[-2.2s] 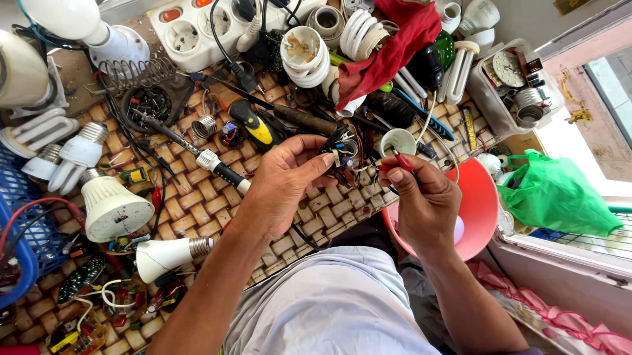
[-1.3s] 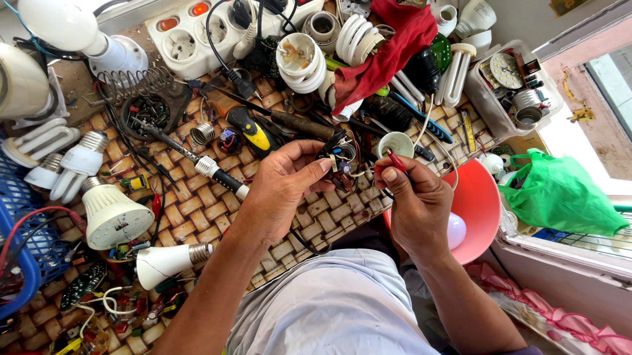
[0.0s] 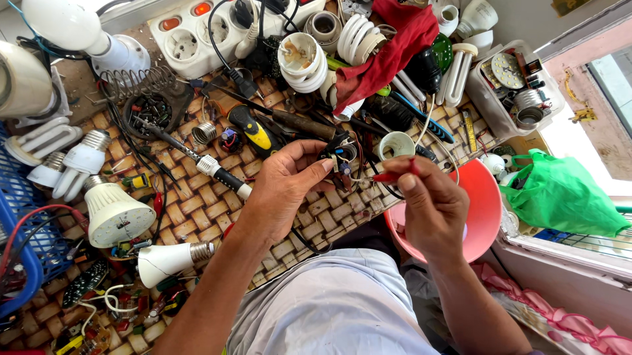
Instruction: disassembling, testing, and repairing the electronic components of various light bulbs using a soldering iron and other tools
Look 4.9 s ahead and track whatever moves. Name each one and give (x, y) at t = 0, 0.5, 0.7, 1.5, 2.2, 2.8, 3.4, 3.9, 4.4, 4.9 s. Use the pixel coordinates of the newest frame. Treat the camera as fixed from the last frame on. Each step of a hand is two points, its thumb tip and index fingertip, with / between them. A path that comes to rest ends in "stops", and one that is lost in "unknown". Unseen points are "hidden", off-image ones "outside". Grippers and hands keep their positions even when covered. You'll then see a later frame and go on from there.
white test lead with alligator clips: (392, 176) (375, 188) (371, 186) (362, 186) (345, 198) (361, 209) (334, 199) hidden hidden hidden
black power plug: (243, 85) (243, 85) (243, 85) (243, 85) (243, 85) (243, 85) (243, 85) (243, 85) (236, 77) (227, 68)
left hand: (333, 161)/(333, 148) (336, 166)/(336, 150) (338, 167)/(339, 152) (336, 167)/(337, 150) (332, 182)/(345, 167) (344, 192)/(340, 180) (318, 186)/(326, 184) (306, 180)/(307, 181) (303, 178)/(302, 175) (295, 177)/(299, 173)
right hand: (406, 176)/(395, 166) (378, 178)/(377, 163) (373, 173)/(370, 161) (365, 175)/(363, 163) (353, 183)/(345, 167) (350, 206)/(339, 184) (345, 199)/(328, 184) (267, 127)/(261, 120) (215, 84)/(234, 76) (206, 56)/(201, 39)

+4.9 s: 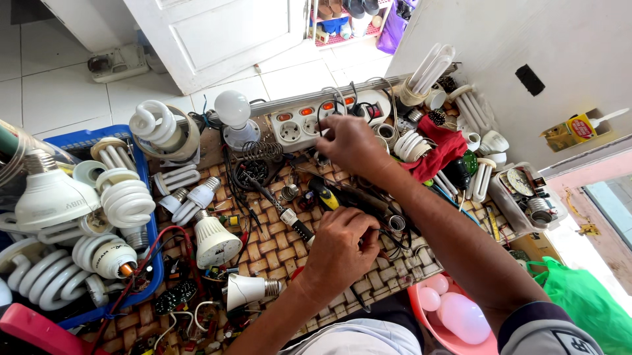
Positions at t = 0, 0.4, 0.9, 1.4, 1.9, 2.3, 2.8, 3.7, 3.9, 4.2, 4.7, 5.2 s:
black power plug: (324, 151) (314, 120) (315, 118) stops
right hand: (317, 142)/(314, 131) (312, 108)/(325, 112) (307, 115)/(319, 117) (305, 122)/(318, 123) stops

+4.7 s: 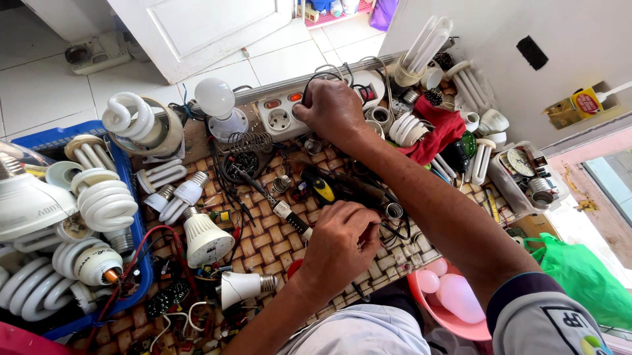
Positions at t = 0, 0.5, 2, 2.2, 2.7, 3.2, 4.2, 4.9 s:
small round bulb circuit board: hidden hidden hidden hidden hidden (384, 224) (380, 214) (378, 212)
white test lead with alligator clips: hidden hidden hidden hidden hidden (398, 237) (415, 221) (424, 222)
black power plug: (306, 100) (306, 99) hidden (313, 151) stops
left hand: (371, 226)/(378, 222) (370, 225)/(377, 223) (372, 220)/(378, 217) (373, 218)/(379, 215) (398, 237)/(407, 235) (365, 204)/(377, 202) (368, 202)/(381, 194) (364, 200)/(376, 193)
right hand: (294, 108)/(309, 108) (295, 109)/(309, 109) (312, 130)/(316, 115) (354, 170)/(357, 176) (377, 216)/(380, 237) (406, 248)/(399, 234) (418, 217)/(417, 205) (421, 221)/(418, 217)

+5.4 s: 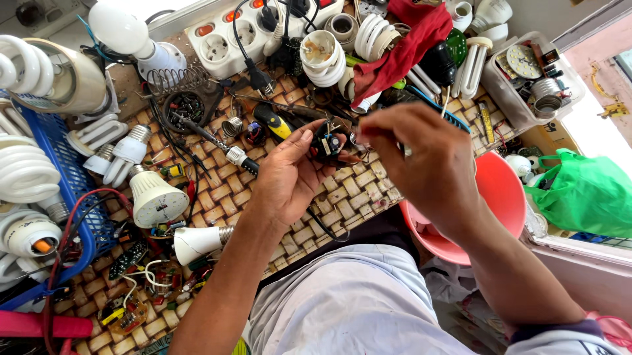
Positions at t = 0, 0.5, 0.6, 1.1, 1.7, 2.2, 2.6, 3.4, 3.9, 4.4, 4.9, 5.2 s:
small round bulb circuit board: (329, 144) (329, 143) (329, 143) (329, 139) (326, 137) (329, 137) (324, 138) (318, 158) (316, 160) (294, 159) (285, 176) (281, 181)
white test lead with alligator clips: (355, 153) (352, 153) (353, 154) (356, 155) (362, 162) (361, 161) (366, 167) (337, 177) (338, 177) (326, 182) stops
left hand: (310, 133)/(326, 124) (309, 135)/(322, 123) (309, 136)/(321, 124) (308, 134)/(321, 118) (308, 132)/(320, 116) (309, 130)/(324, 117) (303, 125)/(324, 116) (305, 128)/(322, 134) (306, 130)/(323, 141) (270, 142)/(295, 150) (263, 159)/(279, 166) (255, 165)/(279, 168)
right hand: (362, 131)/(362, 130) (351, 159)/(350, 140) (350, 162)/(353, 145) (348, 156)/(349, 146) (352, 165)/(346, 149) (345, 161)/(341, 147) (346, 171)/(345, 159) (339, 138)/(331, 130) (342, 147)/(333, 138) (317, 146)/(312, 129) (300, 165)/(302, 171) (315, 141)/(317, 150)

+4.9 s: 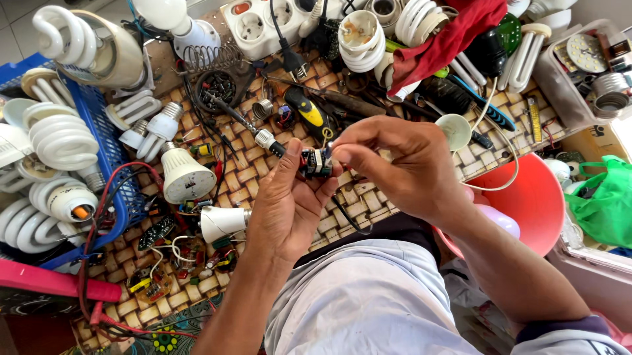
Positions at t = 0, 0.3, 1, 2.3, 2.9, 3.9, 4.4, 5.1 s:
small round bulb circuit board: (316, 163) (312, 168) (312, 171) (305, 189) (235, 214) (204, 260) (180, 270) (175, 271)
soldering iron: (265, 139) (265, 139) (265, 139) (265, 139) (265, 139) (267, 138) (311, 199) (316, 205)
left hand: (295, 144)/(311, 152) (287, 150)/(310, 154) (286, 158)/(306, 160) (304, 203)/(305, 174) (229, 219)/(234, 195) (194, 267)/(210, 241) (164, 272)/(186, 247) (161, 272)/(182, 249)
right hand: (337, 152)/(338, 158) (351, 128)/(353, 138) (331, 180)/(337, 170) (325, 186)/(321, 176) (308, 119)/(307, 108) (274, 159)/(279, 138) (303, 219)/(314, 188) (308, 221)/(320, 193)

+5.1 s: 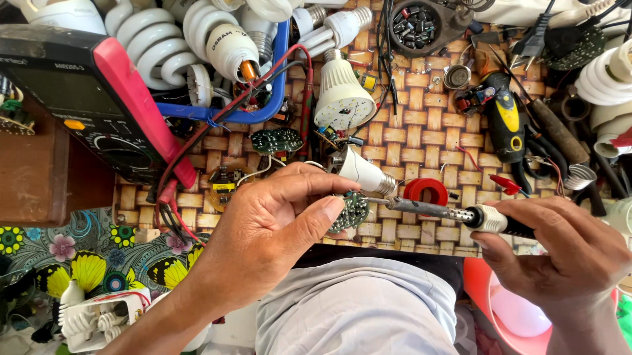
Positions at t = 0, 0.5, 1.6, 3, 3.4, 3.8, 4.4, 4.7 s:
small round bulb circuit board: (348, 211) (344, 216) (348, 223) (362, 240) (360, 242) (362, 245) (367, 246) (366, 250)
soldering iron: (486, 219) (480, 221) (476, 223) (483, 229) (484, 231) stops
left hand: (338, 204)/(362, 190) (332, 203)/(353, 196) (338, 225)/(357, 203) (353, 256)/(372, 223) (349, 250)/(365, 223) (350, 253)/(365, 227) (354, 254)/(370, 230) (356, 259)/(369, 232)
right hand: (480, 232)/(504, 209) (472, 234)/(497, 209) (464, 237)/(495, 211) (479, 242)/(501, 212) (481, 245)/(501, 214) (471, 251)/(501, 216) (483, 247)/(501, 214) (479, 250)/(501, 215)

